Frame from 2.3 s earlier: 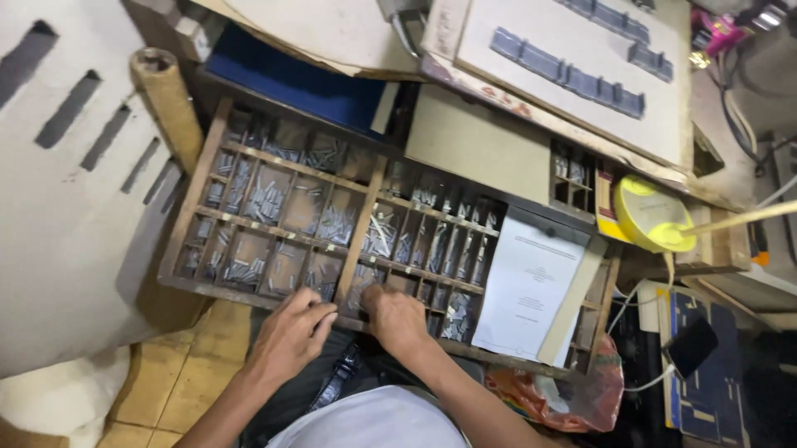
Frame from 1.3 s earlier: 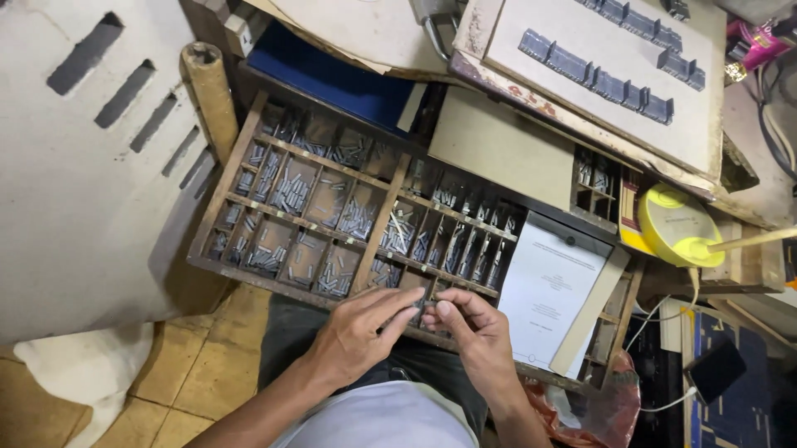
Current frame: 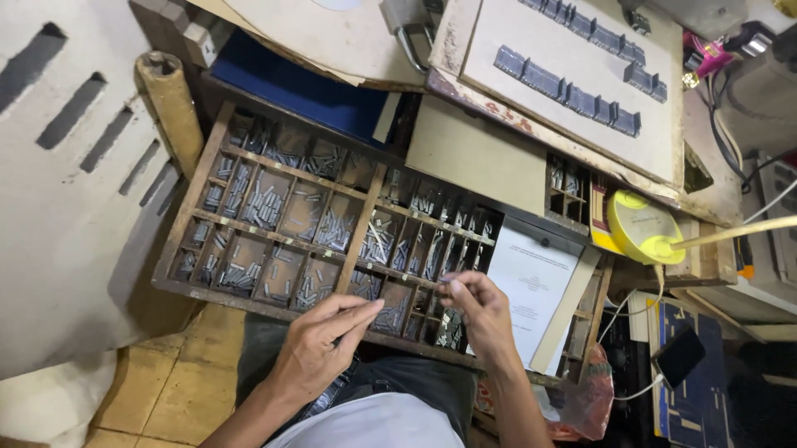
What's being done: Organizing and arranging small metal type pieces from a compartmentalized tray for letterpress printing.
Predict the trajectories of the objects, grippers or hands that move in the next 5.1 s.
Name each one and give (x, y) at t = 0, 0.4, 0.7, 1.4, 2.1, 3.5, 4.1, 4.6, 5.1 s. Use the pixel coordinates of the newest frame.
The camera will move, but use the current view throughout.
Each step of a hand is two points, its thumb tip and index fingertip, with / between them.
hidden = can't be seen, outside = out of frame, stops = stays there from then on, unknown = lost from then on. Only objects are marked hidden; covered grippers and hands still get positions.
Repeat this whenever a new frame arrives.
small stack of metal type pieces: (377, 306) (409, 310) (368, 300) hidden hidden (345, 292) (386, 323) stops
left hand: (369, 322)/(381, 298) (393, 331)/(406, 310) (361, 324)/(367, 292) (266, 282)/(272, 280) (260, 296)/(263, 291) (345, 297)/(346, 282) (385, 333)/(386, 306) (376, 324)/(379, 298) (381, 330)/(381, 305)
right hand: (452, 283)/(448, 286) (417, 314)/(420, 307) (383, 303)/(377, 290) (249, 203)/(252, 207) (235, 205)/(239, 178) (396, 285)/(385, 279) (392, 322)/(376, 319) (397, 320)/(384, 316) (393, 323)/(385, 322)

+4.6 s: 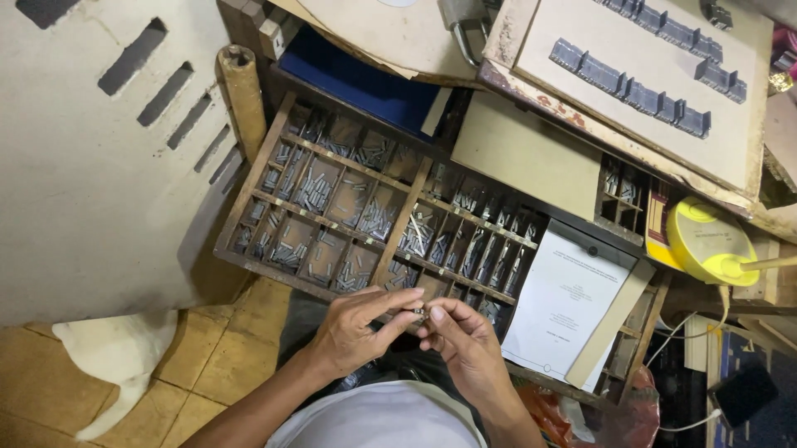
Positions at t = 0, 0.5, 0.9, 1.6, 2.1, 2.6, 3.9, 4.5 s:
small stack of metal type pieces: (420, 311) (421, 314) (419, 316) (410, 308) (418, 311) (431, 321) (428, 313) (431, 323)
left hand: (414, 316)/(419, 290) (418, 321)/(420, 297) (415, 322)/(420, 299) (407, 319)/(414, 304) (414, 325)/(421, 305) (422, 331)/(435, 310) (413, 323)/(422, 305) (419, 329)/(427, 310)
right hand: (435, 314)/(422, 309) (430, 316)/(422, 315) (426, 320)/(423, 318) (477, 296)/(478, 292) (480, 284)/(479, 282) (433, 327)/(428, 326) (436, 324)/(432, 307) (438, 327)/(431, 318)

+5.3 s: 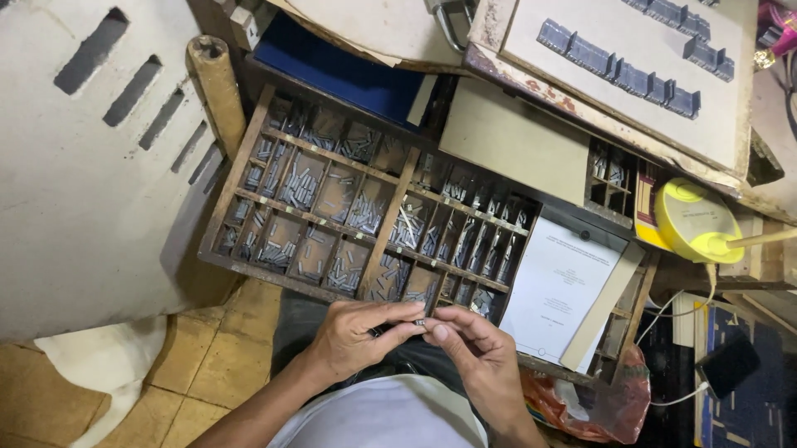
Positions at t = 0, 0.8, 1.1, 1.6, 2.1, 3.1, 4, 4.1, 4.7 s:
small stack of metal type pieces: (420, 322) (377, 324) (371, 320) (378, 313) (383, 303) (409, 289) (351, 286) (347, 280) (345, 278)
left hand: (419, 330)/(419, 304) (377, 332)/(385, 320) (369, 333)/(379, 308) (378, 323)/(385, 307) (379, 313)/(389, 299) (390, 303)/(402, 287) (343, 298)/(355, 282) (341, 292)/(349, 276) (346, 284)/(342, 260)
right hand: (437, 332)/(432, 311) (419, 262)/(417, 261) (457, 237)/(455, 232) (436, 236)/(437, 234) (433, 244)/(437, 229) (420, 291)/(414, 289) (345, 196)/(347, 207) (348, 200)/(343, 198) (378, 270)/(369, 253)

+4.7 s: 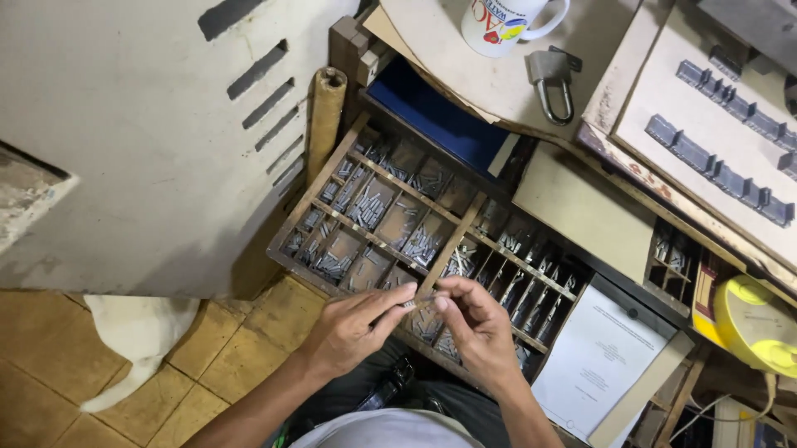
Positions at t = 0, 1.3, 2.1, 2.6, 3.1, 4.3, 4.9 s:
small stack of metal type pieces: (408, 304) (422, 318) hidden hidden hidden (532, 382) (529, 395)
left hand: (406, 310)/(412, 287) (421, 323)/(432, 314) (396, 324)/(403, 317) unknown
right hand: (439, 302)/(433, 285) (452, 344)/(447, 332) (400, 186)/(392, 189) (401, 149)/(392, 164) (399, 190)/(392, 183) (546, 396)/(551, 383) (543, 409)/(538, 398)

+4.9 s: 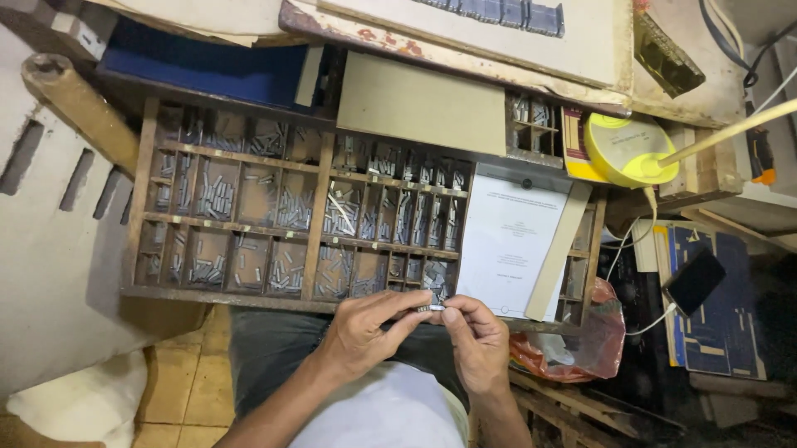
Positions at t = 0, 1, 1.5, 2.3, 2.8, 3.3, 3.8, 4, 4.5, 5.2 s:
small stack of metal type pieces: (425, 309) (421, 311) (418, 307) hidden hidden (267, 285) (321, 273) (374, 270) (402, 294) (413, 311)
single metal type piece: hidden hidden hidden hidden hidden (218, 192) (368, 255) (415, 270) (430, 296) hidden
left hand: (424, 319)/(428, 295) (417, 320)/(422, 294) (419, 316)/(419, 289) (290, 334)/(298, 320) (278, 315)/(280, 306) (270, 296)/(271, 285) (316, 281)/(320, 268) (375, 280)/(374, 259) (405, 304)/(404, 279) (413, 317)/(415, 292)
right hand: (448, 314)/(443, 305) (446, 317)/(427, 309) (446, 322)/(428, 309) (240, 219)/(244, 219) (224, 199)/(229, 203) (213, 191)/(223, 198) (370, 256)/(371, 255) (421, 278)/(419, 267) (441, 302)/(435, 293) (422, 307)/(413, 313)

